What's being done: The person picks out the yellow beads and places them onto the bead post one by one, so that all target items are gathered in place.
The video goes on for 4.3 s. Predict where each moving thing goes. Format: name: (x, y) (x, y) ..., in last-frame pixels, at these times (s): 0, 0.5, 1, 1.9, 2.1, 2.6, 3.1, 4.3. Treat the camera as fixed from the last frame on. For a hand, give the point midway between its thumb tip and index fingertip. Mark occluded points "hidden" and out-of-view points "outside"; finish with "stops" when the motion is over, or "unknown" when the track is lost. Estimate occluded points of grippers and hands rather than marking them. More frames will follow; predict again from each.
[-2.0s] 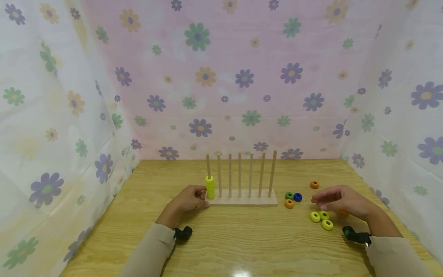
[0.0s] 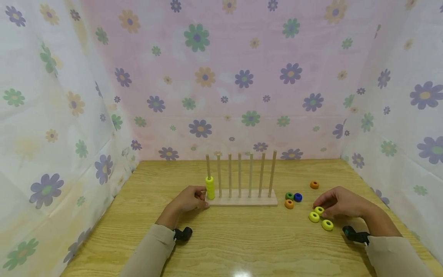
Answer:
yellow ring bead: (319, 210) (318, 210) (316, 204) (306, 188) (304, 185) (298, 178) (293, 173) (272, 165)
right hand: (323, 211) (323, 211) (320, 205) (311, 189) (308, 186) (302, 179) (298, 174) (276, 167)

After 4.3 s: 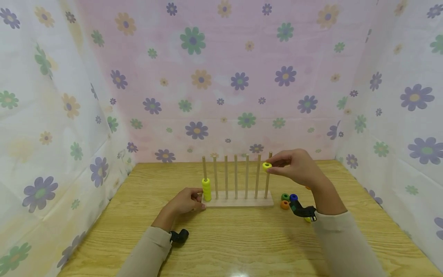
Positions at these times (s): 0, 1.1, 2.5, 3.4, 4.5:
yellow ring bead: (267, 166) (251, 164) (225, 159) (214, 157) (205, 154)
right hand: (272, 168) (255, 165) (228, 162) (217, 159) (209, 155)

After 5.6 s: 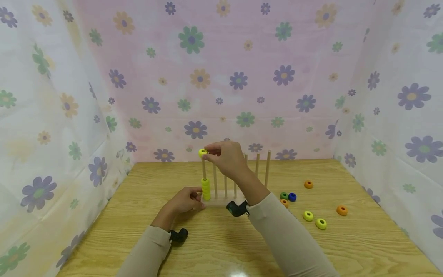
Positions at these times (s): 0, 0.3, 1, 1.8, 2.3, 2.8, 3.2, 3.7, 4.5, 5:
yellow ring bead: (203, 152) (202, 154) (202, 154) (205, 176) stops
right hand: (206, 154) (206, 154) (206, 155) (206, 155) (206, 155) (206, 156) (208, 161) (217, 170) (238, 180) (247, 183)

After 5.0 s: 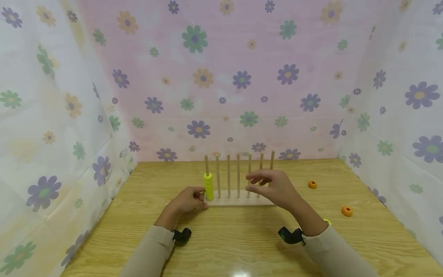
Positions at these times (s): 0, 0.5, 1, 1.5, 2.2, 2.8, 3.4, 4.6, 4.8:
yellow ring bead: (313, 217) (313, 217) (313, 217) (313, 217) (313, 217) (313, 217) (313, 217) (303, 212) (303, 212)
yellow ring bead: (328, 222) (328, 222) (328, 222) (328, 222) (328, 222) (328, 222) (324, 224) (311, 221) (311, 220)
right hand: (251, 183) (260, 191) (269, 197) (285, 199) (307, 202) (323, 214) (323, 217) (307, 212) (307, 211)

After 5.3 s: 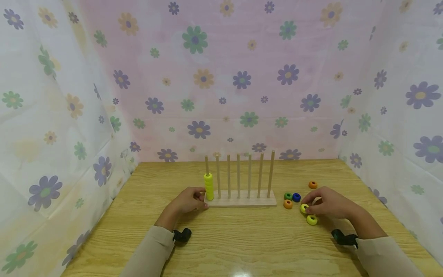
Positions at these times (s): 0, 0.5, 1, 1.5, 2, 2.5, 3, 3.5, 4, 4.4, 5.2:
yellow ring bead: (305, 209) (303, 205) (300, 195) (296, 183) (292, 177) (286, 172) (277, 166) (265, 162) (256, 159) (247, 157) (229, 155)
right hand: (308, 208) (306, 204) (304, 195) (300, 184) (295, 178) (290, 174) (280, 169) (268, 165) (258, 161) (249, 158) (230, 157)

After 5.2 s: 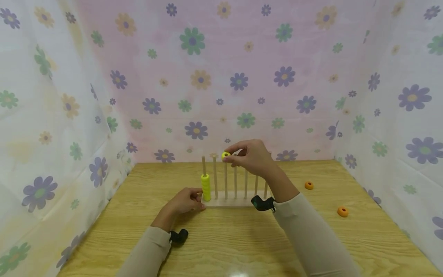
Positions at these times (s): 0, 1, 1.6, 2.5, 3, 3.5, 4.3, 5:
yellow ring bead: (226, 155) (211, 151) (204, 152) (203, 154) (203, 154) (202, 155) stops
right hand: (227, 157) (212, 153) (206, 153) stops

